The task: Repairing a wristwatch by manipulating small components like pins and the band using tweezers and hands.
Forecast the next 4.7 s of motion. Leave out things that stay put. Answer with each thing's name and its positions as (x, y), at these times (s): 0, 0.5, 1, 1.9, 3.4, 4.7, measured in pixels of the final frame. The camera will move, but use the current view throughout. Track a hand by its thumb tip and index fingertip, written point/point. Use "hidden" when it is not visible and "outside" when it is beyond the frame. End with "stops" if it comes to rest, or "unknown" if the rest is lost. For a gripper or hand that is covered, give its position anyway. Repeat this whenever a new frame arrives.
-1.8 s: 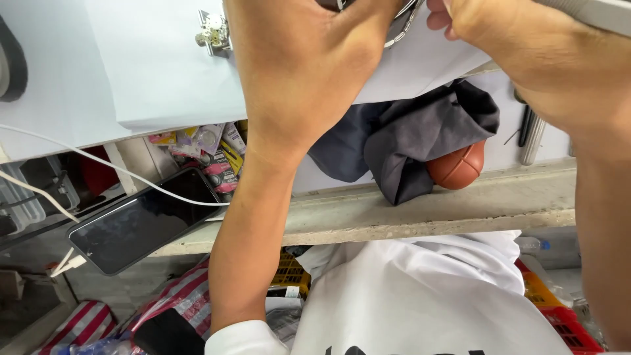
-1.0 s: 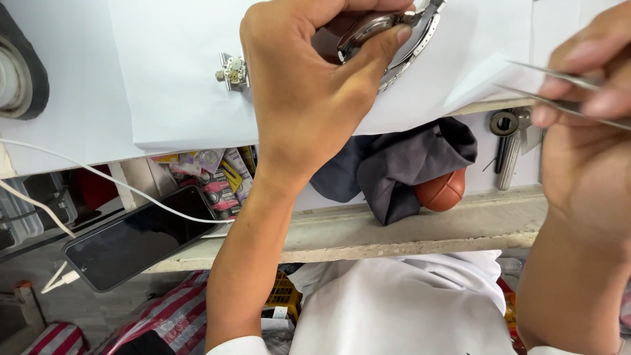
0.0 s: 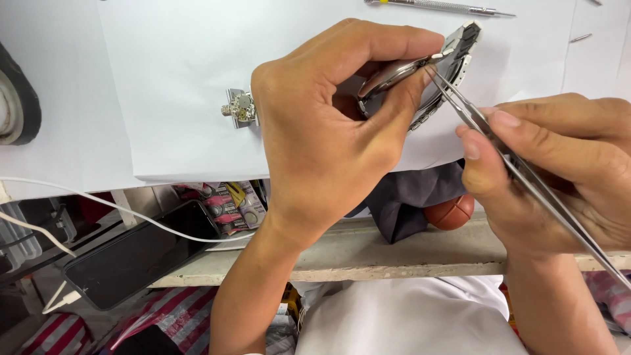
steel wristwatch with black dial and metal band: (422, 75) (424, 72) (420, 70) (420, 72) (416, 73) (402, 87)
steel tweezers: (523, 173) (519, 166) (515, 158) (515, 159) (513, 115) hidden
left hand: (425, 64)/(433, 48) (426, 63)/(437, 41) (425, 60)/(434, 43) (430, 60)/(440, 42) (434, 55)/(444, 37) (418, 76)/(404, 57)
right hand: (475, 130)/(512, 120) (480, 133)/(512, 123) (480, 132)/(511, 121) (481, 132)/(513, 121) (496, 109)/(484, 134) unknown

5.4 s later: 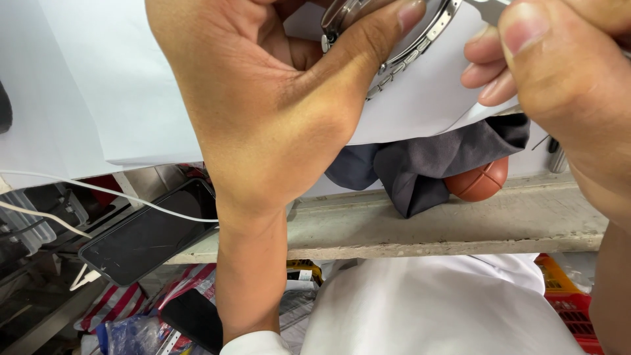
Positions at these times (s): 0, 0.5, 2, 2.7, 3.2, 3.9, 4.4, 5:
steel wristwatch with black dial and metal band: (398, 10) outside (460, 1) (466, 10) outside (527, 13) outside (489, 19)
steel tweezers: hidden (607, 84) outside outside (511, 162) (500, 179) outside outside

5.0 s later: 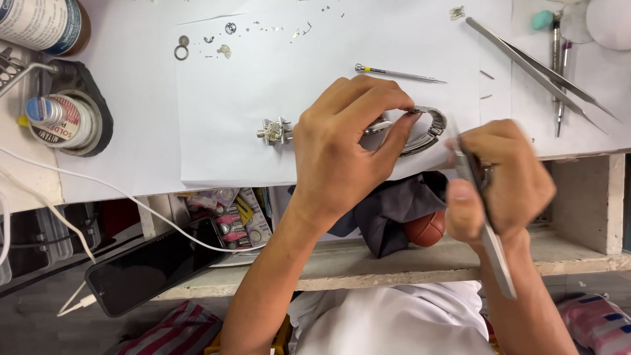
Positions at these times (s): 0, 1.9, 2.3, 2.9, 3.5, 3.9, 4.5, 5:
steel wristwatch with black dial and metal band: (414, 130) (409, 119) (405, 133) (404, 134) (396, 127) (420, 122) (434, 88) (434, 83)
steel tweezers: (483, 212) (414, 122) (460, 138) (531, 163) (542, 189) (470, 98) (571, 113) (559, 149)
left hand: (413, 105)/(407, 107) (368, 107)/(382, 121) (394, 99)/(398, 98) (392, 105)/(402, 107) (393, 96)/(405, 107) (409, 107)/(430, 102) (433, 123)/(437, 108) (435, 126)/(436, 123)
right hand: (463, 184)/(461, 156) (439, 147)/(424, 122) outside (597, 172)/(581, 128) (586, 193)/(579, 195) (428, 127)/(439, 106) (515, 139)/(519, 122) (503, 157)/(540, 132)

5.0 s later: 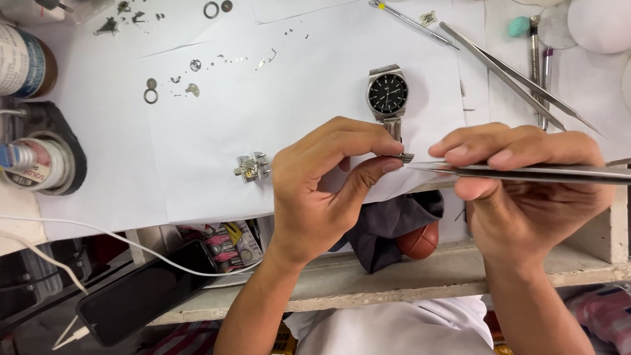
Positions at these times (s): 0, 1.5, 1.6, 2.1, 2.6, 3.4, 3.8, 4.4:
steel tweezers: (527, 174) (523, 170) (523, 173) (519, 167) (517, 166) (519, 164) (522, 166) (534, 165)
left hand: (395, 153)/(395, 151) (406, 153)/(412, 147) (408, 152)/(412, 147) (407, 154)/(409, 151) (408, 154)/(409, 151) (409, 154)/(410, 151) (410, 154)/(412, 151) (415, 160)/(412, 154)
right hand: (469, 183)/(509, 154) (465, 174)/(489, 160) (466, 174)/(488, 162) (472, 174)/(512, 152) (472, 174)/(511, 152) (470, 170)/(507, 148) (470, 168)/(507, 149) (475, 175)/(512, 149)

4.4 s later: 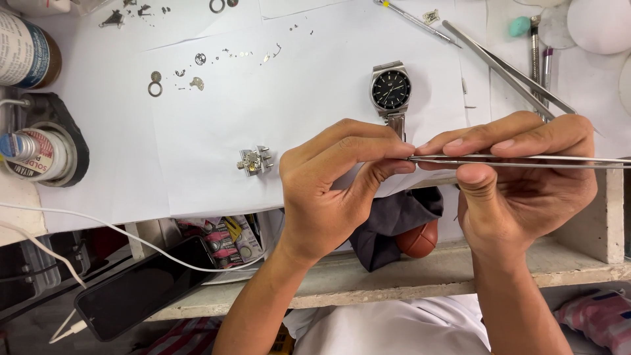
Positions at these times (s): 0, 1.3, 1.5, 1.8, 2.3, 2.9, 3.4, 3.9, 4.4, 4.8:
steel wristwatch with black dial and metal band: (392, 105) (394, 107) (394, 107) (394, 107) (393, 108) (393, 108) (393, 107) (395, 107) (396, 110) (399, 116)
steel tweezers: (527, 162) (528, 172) (529, 172) (527, 172) (525, 179) (522, 176) (519, 176) (518, 182) (521, 174) (562, 170)
left hand: (412, 156)/(409, 150) (411, 155)/(410, 152) (411, 155)/(408, 152) (411, 155)/(407, 152) (409, 155)/(410, 155) (405, 154)/(409, 154) (406, 155)/(408, 152) (400, 151)/(408, 156) (403, 154)/(408, 149) (389, 148)/(394, 155)
right hand: (471, 172)/(506, 147) (471, 170)/(506, 158) (473, 171)/(509, 159) (468, 171)/(507, 160) (464, 173)/(502, 163) (468, 174)/(508, 166) (470, 173)/(507, 164) (463, 177)/(495, 170) (457, 169)/(499, 161) (598, 154)/(569, 151)

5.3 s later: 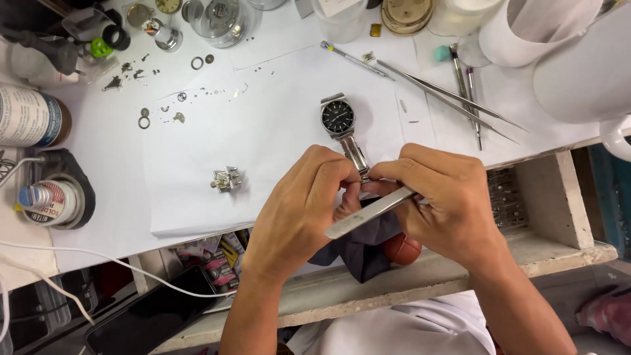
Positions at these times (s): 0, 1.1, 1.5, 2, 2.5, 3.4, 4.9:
steel wristwatch with black dial and metal band: (346, 136) (335, 152) (335, 133) (341, 155) (341, 155) (318, 145) (309, 153)
steel tweezers: (375, 210) hidden hidden (578, 291) (581, 264) (585, 225) (570, 222)
left hand: (349, 175)/(350, 181) (330, 197)/(337, 206) (320, 140)/(332, 145) (352, 97)/(354, 121) (385, 160)/(393, 150) (320, 199)/(329, 190) (315, 208)/(319, 193)
right hand: (382, 170)/(373, 175) (389, 190)/(393, 202) (383, 190)/(377, 185) (526, 263)/(522, 255) unknown

